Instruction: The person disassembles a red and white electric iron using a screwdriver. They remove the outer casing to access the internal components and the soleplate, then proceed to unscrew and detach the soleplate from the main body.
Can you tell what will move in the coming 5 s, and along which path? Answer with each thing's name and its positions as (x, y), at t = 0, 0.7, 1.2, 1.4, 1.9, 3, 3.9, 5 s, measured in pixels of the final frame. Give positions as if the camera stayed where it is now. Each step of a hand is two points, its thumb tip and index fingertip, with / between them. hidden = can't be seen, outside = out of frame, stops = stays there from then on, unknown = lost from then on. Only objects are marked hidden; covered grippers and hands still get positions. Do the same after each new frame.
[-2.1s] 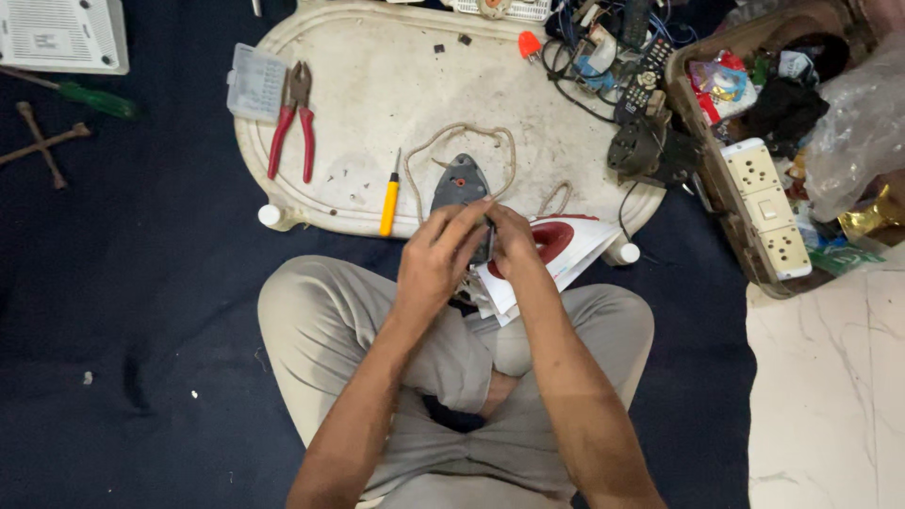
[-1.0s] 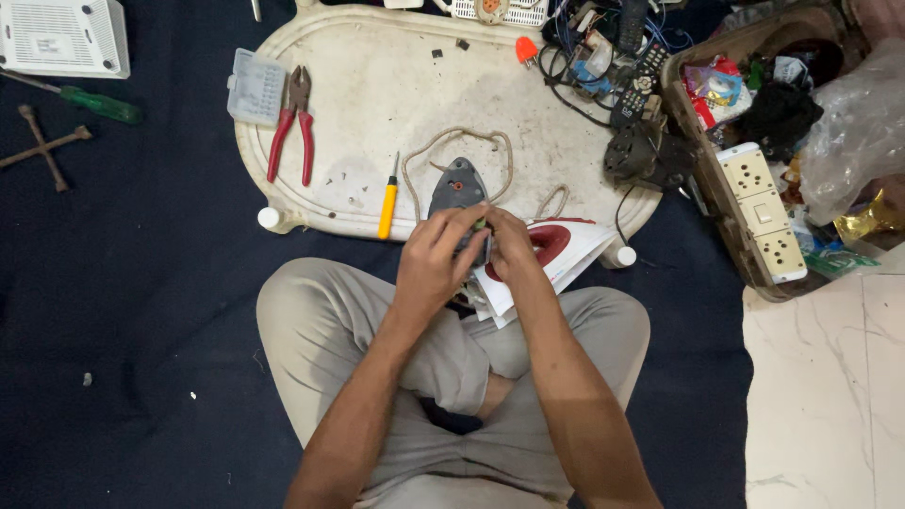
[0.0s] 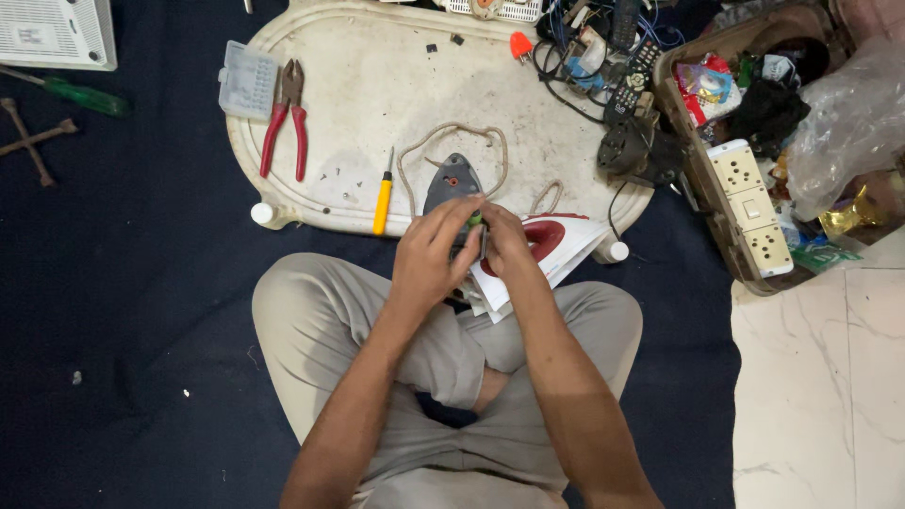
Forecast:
green-handled screwdriver: (474, 221) (473, 223) (466, 223) (455, 216) stops
left hand: (479, 232)/(477, 199) (477, 233)/(475, 198) (464, 231)/(470, 200) (465, 225)/(458, 201) stops

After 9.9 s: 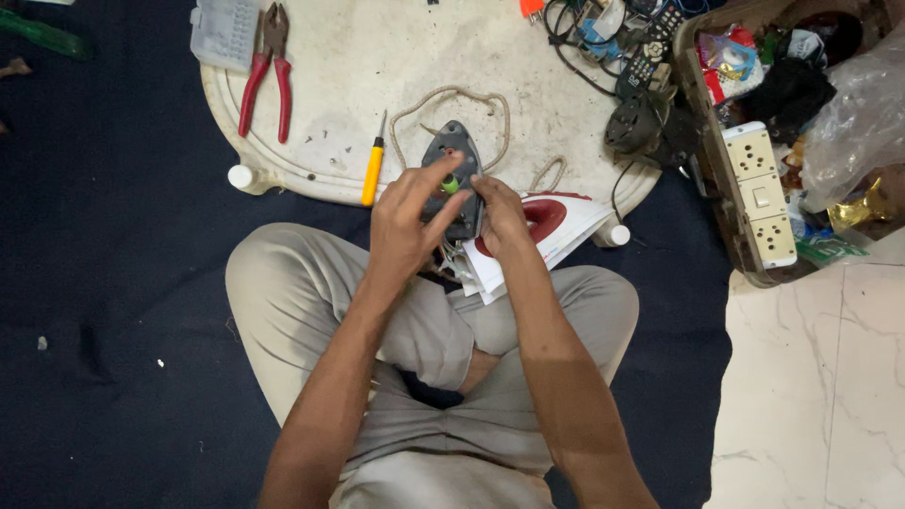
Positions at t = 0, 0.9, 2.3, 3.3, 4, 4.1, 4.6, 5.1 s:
green-handled screwdriver: (450, 185) (448, 189) (444, 196) hidden hidden hidden hidden (449, 205)
left hand: (464, 195)/(457, 157) (465, 197)/(456, 152) (470, 213)/(451, 187) (459, 224)/(464, 200) (466, 227)/(469, 210) (462, 225)/(461, 213) stops

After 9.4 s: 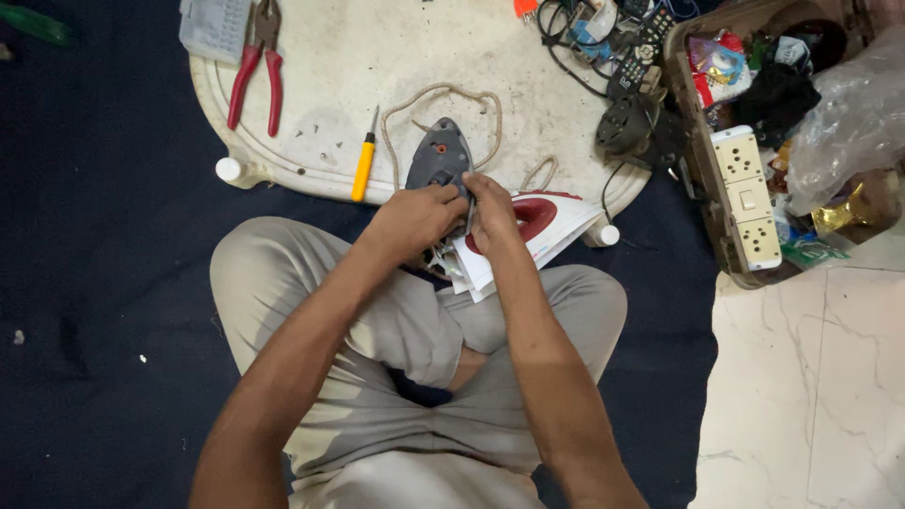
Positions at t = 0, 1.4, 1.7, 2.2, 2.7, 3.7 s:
green-handled screwdriver: hidden (422, 208) (412, 220) (405, 228) (396, 217) (404, 224)
left hand: (462, 221)/(458, 214) (452, 201)/(455, 197) (454, 199)/(458, 198) (455, 202)/(458, 195) (438, 183)/(439, 177) (448, 196)/(449, 184)

